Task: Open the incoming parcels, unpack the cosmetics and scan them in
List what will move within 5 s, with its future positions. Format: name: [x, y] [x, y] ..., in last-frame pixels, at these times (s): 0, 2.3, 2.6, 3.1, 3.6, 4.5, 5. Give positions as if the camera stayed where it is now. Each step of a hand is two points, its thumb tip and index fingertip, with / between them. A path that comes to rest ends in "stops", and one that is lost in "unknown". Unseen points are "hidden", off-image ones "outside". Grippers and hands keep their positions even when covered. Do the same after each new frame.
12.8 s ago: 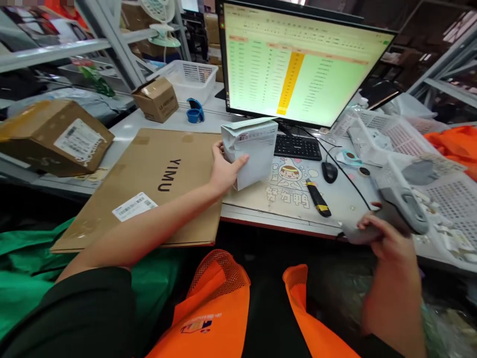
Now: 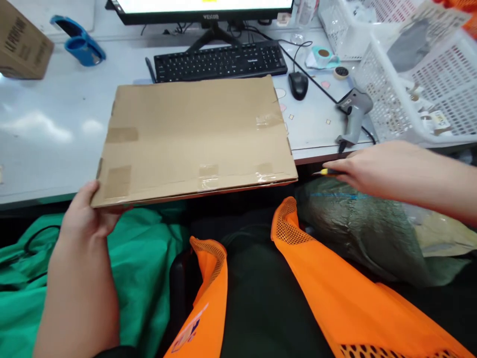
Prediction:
flat YIMU cardboard box: [195, 139] [236, 148] [218, 112] [223, 92] hidden hidden hidden

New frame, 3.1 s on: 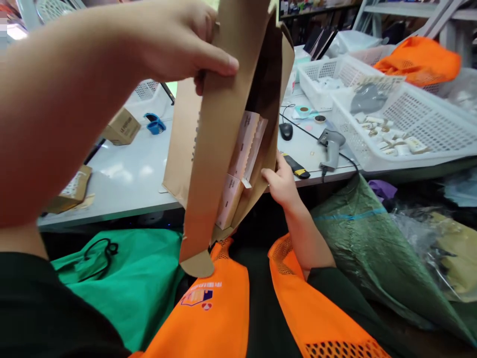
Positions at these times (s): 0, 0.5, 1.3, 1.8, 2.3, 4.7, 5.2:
flat YIMU cardboard box: [227, 139] [73, 93] [76, 100] [73, 95] [152, 178] [170, 205] [172, 207]
right hand: [264, 167]/[268, 135] [222, 149]/[198, 103] [205, 138]/[208, 143] [190, 147]/[191, 150] [194, 147]/[189, 74] unknown

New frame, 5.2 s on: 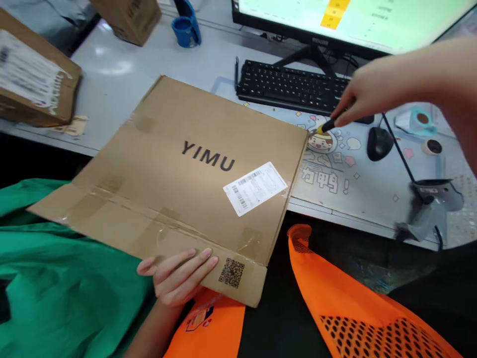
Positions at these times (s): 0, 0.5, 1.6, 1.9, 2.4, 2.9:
black and yellow utility knife: hidden [179, 126] [330, 181] [348, 188] [341, 214] hidden
flat YIMU cardboard box: [190, 179] [242, 180] [242, 180] [226, 177] [213, 152] [244, 135]
left hand: [193, 267]/[216, 258] [7, 203]/[36, 187] [87, 203]/[95, 173] [100, 227]/[102, 195] unknown

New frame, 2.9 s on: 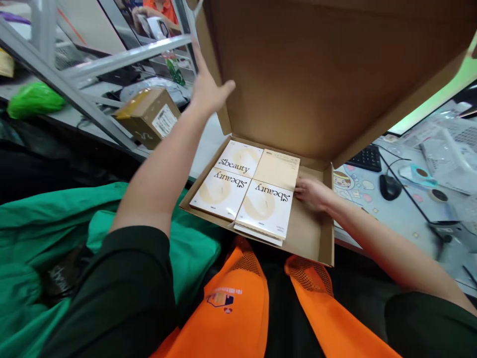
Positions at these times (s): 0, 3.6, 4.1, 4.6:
flat YIMU cardboard box: [279, 169] [279, 179] stops
stack of flat cosmetics packs: [268, 197] hidden [392, 210] [370, 208]

